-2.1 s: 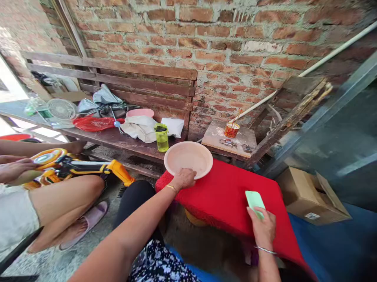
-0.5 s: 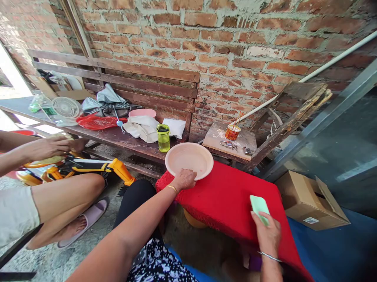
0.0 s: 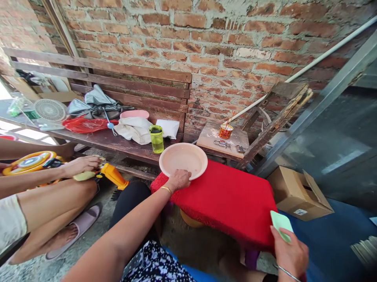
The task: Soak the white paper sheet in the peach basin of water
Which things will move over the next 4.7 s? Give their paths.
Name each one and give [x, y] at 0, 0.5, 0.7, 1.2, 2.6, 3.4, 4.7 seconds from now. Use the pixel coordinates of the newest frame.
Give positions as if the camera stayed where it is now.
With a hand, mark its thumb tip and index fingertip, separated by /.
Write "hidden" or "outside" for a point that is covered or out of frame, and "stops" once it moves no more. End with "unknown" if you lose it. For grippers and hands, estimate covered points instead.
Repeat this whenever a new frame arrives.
mint green scrub brush: [282, 226] [203, 194] [231, 190] [234, 191] [244, 183] [229, 173] [255, 198]
right hand: [276, 224]/[277, 227] [202, 201]/[203, 200] [228, 196]/[231, 196] [232, 197]/[234, 196] [240, 187]/[244, 185] [226, 178]/[228, 177] [252, 202]/[254, 201]

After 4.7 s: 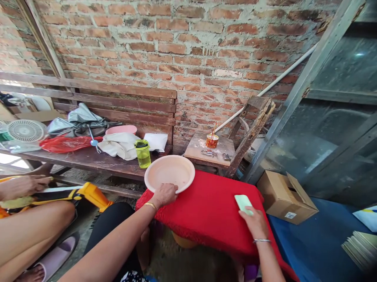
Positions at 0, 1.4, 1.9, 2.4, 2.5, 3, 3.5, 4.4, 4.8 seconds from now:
mint green scrub brush: [244, 205] [251, 215] [206, 210] [240, 204] [227, 201] [224, 199] [254, 220] [215, 225] [259, 227]
right hand: [241, 210]/[244, 209] [248, 220]/[251, 219] [204, 220]/[206, 214] [235, 207]/[239, 206] [224, 206]/[227, 204] [221, 206]/[223, 203] [250, 225]/[253, 225] [216, 235]/[217, 230] [254, 229]/[259, 232]

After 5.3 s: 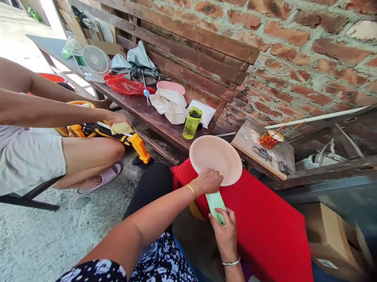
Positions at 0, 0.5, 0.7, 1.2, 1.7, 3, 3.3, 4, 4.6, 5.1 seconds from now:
mint green scrub brush: [216, 206] [237, 219] [227, 209] [230, 196] [239, 195] [314, 233] [317, 241] [323, 260] [271, 240] [269, 243]
white paper sheet: hidden [201, 169] [201, 169] [201, 166] [204, 166] [212, 164] [209, 167] [208, 170] [207, 168] hidden
left hand: [218, 183]/[217, 181] [225, 194]/[223, 184] [224, 184]/[218, 182] [221, 179]/[214, 181] [219, 180]/[213, 182] [219, 181]/[212, 182] [220, 191]/[212, 183] [210, 184]/[209, 181] [211, 188]/[212, 178] [210, 184]/[210, 180]
right hand: [212, 214]/[214, 211] [231, 225]/[236, 226] [221, 216]/[226, 215] [224, 197]/[230, 202] [232, 195]/[238, 202] [304, 227]/[311, 236] unknown

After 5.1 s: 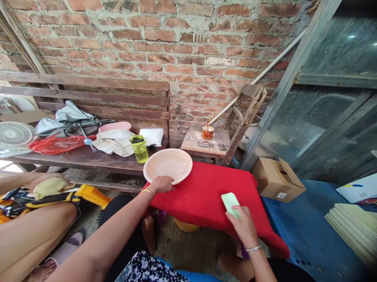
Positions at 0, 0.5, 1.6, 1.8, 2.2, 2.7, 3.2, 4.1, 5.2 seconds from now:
mint green scrub brush: [231, 204] [269, 214] [196, 194] [228, 193] [269, 207] [273, 213] [200, 201] [202, 188] [218, 182]
right hand: [230, 212]/[232, 208] [262, 215]/[267, 216] [196, 202]/[197, 197] [225, 199]/[229, 197] [261, 209]/[266, 211] [264, 213]/[269, 215] [199, 211]/[201, 206] [201, 196]/[202, 191] [216, 187]/[218, 185]

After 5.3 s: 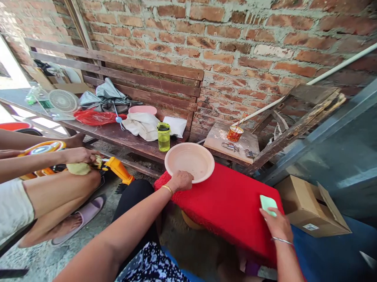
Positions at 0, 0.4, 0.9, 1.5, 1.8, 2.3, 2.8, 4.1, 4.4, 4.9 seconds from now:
mint green scrub brush: [269, 206] [264, 215] [229, 209] [284, 238] [306, 247] [211, 189] [284, 214] [278, 217] stops
right hand: [255, 204]/[259, 204] [257, 216]/[261, 218] [225, 216]/[227, 213] [279, 241]/[282, 241] [296, 243]/[302, 248] [210, 199]/[210, 192] [276, 214]/[283, 216] [270, 218]/[277, 219] stops

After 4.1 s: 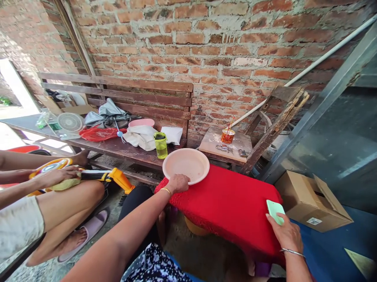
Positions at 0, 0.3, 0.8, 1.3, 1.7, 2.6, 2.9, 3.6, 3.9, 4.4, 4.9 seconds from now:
mint green scrub brush: [276, 211] [276, 212] [276, 212] [277, 212] [276, 211] [224, 181] [242, 181] [276, 191] [259, 187] [217, 169] [296, 205]
right hand: [268, 213]/[277, 215] [269, 213]/[277, 215] [269, 214]/[276, 215] [268, 212]/[277, 215] [269, 212]/[276, 216] [222, 187]/[224, 184] [236, 184]/[243, 184] [271, 192]/[279, 195] [254, 187]/[260, 189] [215, 174]/[217, 172] [289, 202]/[297, 208]

